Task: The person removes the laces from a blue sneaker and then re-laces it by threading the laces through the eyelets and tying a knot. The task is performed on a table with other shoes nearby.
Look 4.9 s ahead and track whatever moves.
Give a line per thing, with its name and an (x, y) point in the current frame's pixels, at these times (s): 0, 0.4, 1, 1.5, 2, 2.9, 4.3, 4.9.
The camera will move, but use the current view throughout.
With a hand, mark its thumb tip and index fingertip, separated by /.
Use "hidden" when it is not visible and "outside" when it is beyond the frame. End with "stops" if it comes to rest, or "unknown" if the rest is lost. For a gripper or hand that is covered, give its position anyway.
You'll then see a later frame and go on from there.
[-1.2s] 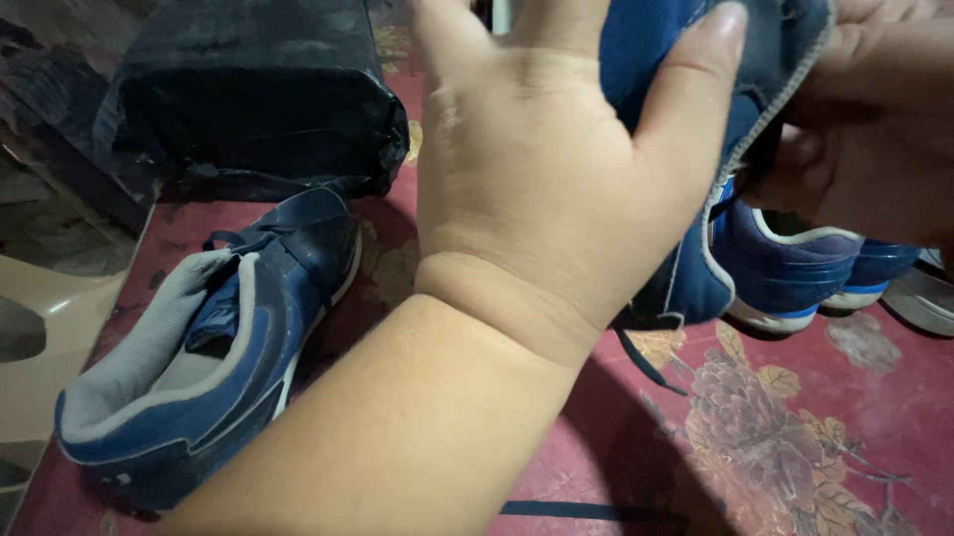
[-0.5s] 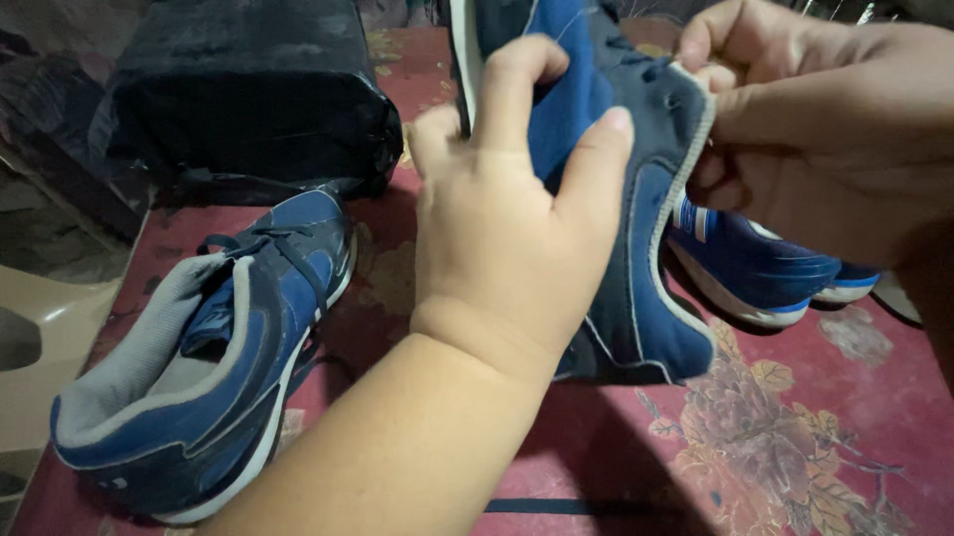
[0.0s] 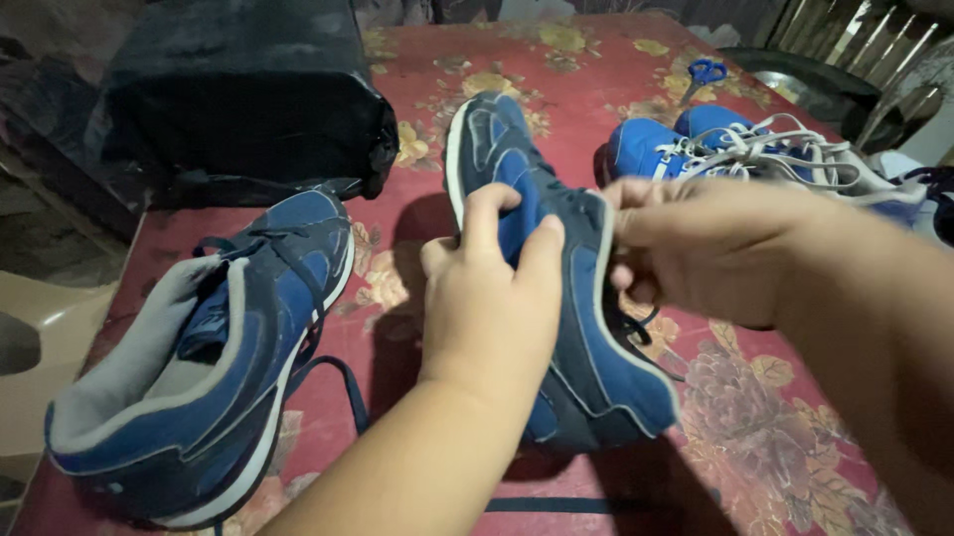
navy blue sneaker: (559, 275) (545, 266) (550, 277) (549, 313) (554, 317) (542, 315) (527, 317) (518, 324)
dark navy shoelace: (626, 310) (623, 334) (621, 323) (621, 333) (619, 320) (596, 287) (533, 246) (500, 235)
left hand: (554, 227)/(511, 190) (551, 244)/(509, 201) (546, 223)/(512, 177) (533, 224)/(532, 229) (555, 220)/(528, 215) (525, 232)/(511, 228) (500, 236)/(491, 236) (489, 233)/(473, 245)
right hand: (607, 228)/(604, 227) (602, 242)/(597, 252) (590, 217)/(600, 235) (558, 233)/(561, 244) (570, 238)/(553, 232) (549, 245)/(542, 234) (508, 248)/(517, 257) (499, 253)/(500, 254)

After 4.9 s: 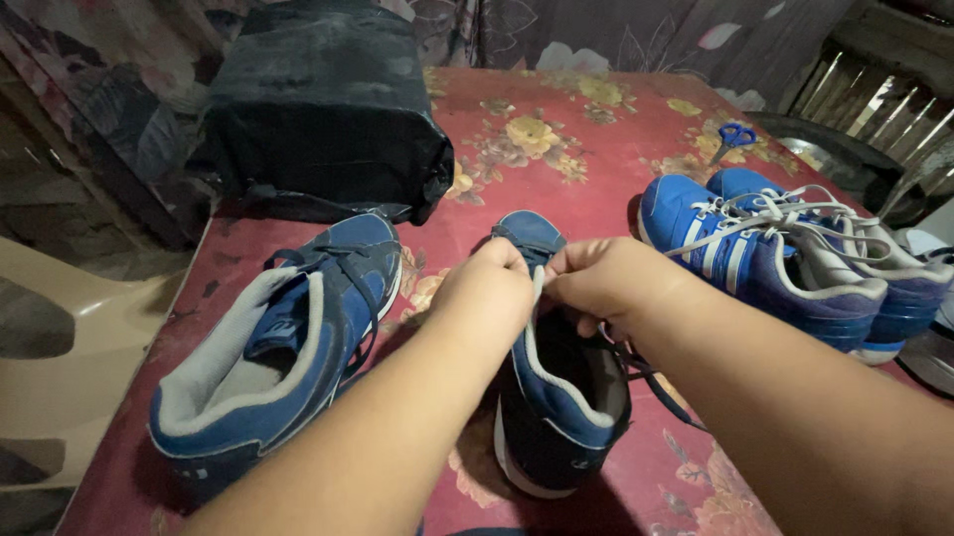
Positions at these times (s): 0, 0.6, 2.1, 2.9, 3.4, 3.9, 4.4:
navy blue sneaker: (555, 357) (548, 355) (729, 198) (724, 225) (725, 192) (690, 183) (552, 366)
dark navy shoelace: (544, 271) (481, 261) (672, 125) (725, 147) (724, 93) (648, 127) (572, 278)
left hand: (534, 268)/(517, 279) (411, 202)/(394, 207) (527, 29)/(485, 75) (696, 183)/(628, 194) (591, 121)/(590, 172) (521, 125)/(554, 142) (512, 254)/(507, 272)
right hand: (542, 288)/(542, 289) (548, 266)/(559, 281) (858, 145)/(776, 163) (837, 149)/(746, 160) (801, 115)/(783, 68) (890, 35)/(744, 38) (636, 289)/(620, 353)

